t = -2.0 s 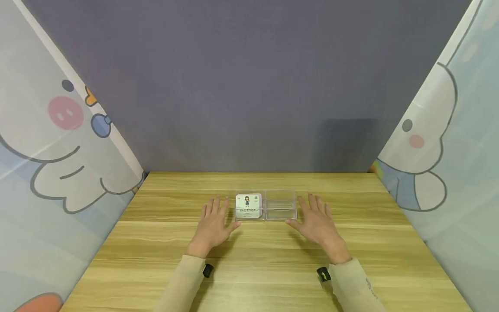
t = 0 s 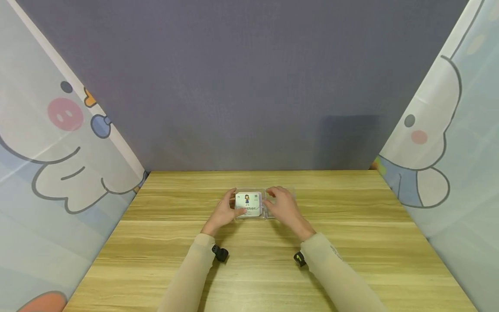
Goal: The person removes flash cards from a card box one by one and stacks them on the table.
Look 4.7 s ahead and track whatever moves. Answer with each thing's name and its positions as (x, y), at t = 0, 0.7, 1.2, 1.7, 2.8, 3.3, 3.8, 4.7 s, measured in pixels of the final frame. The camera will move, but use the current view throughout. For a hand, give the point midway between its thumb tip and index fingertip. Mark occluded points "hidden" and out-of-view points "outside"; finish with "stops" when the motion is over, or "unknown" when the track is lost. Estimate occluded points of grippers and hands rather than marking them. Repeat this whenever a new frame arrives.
clear plastic card box: (264, 204) (266, 207) (267, 212) (268, 215) stops
pale green 'mother' flash card: (248, 205) (249, 207) (249, 211) (249, 215) (250, 216) (250, 215) (252, 211) (257, 204)
left hand: (239, 201) (240, 204) (240, 207) (240, 211) stops
right hand: (264, 199) (259, 200) (256, 206) (256, 211) (256, 211) (257, 210) (258, 206) (263, 199)

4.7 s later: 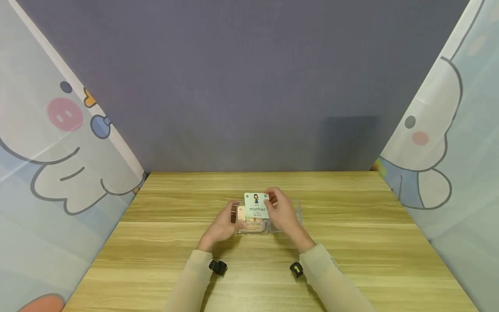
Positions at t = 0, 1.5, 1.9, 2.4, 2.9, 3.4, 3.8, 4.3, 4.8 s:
pale green 'mother' flash card: (257, 205) (273, 217) (274, 222) (274, 226) (273, 234) (272, 240) (273, 244) (272, 247) (273, 251)
right hand: (264, 200) (282, 211) (284, 216) (284, 222) (281, 230) (280, 235) (279, 239) (280, 242) (280, 246)

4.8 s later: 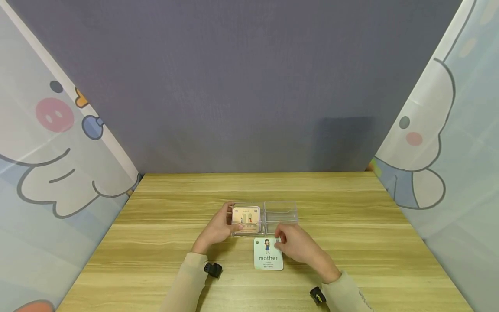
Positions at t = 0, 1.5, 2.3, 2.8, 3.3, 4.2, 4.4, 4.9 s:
right hand: (275, 247) (277, 250) (269, 236) (264, 226) (258, 219) (252, 215) stops

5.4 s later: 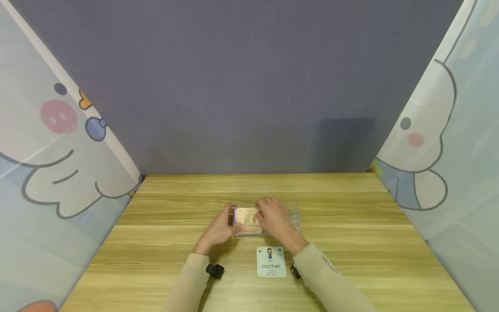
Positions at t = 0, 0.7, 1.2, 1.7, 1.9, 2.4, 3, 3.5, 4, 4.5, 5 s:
orange 'play hide-and-seek' flash card: (249, 219) (250, 217) (250, 215) (251, 211) (253, 211) (257, 215) (263, 218) (269, 222) (270, 231) (269, 241) (270, 250)
right hand: (255, 214) (255, 213) (254, 211) (257, 205) (258, 205) (263, 207) (269, 211) (276, 216) (276, 225) (277, 235) (276, 245)

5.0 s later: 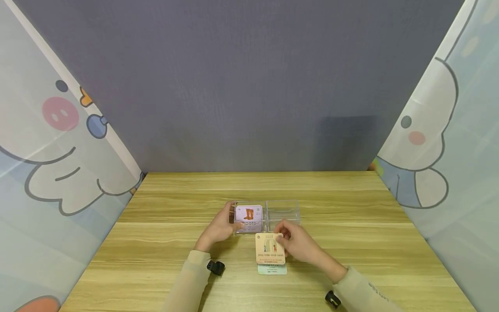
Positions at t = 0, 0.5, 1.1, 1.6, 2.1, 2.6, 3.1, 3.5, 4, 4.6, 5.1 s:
orange 'play hide-and-seek' flash card: (271, 248) (271, 255) (271, 258) stops
right hand: (276, 243) (276, 248) (277, 253) (277, 254) (274, 246) (268, 231) (263, 220) (260, 216) (257, 213) (254, 210) (252, 212)

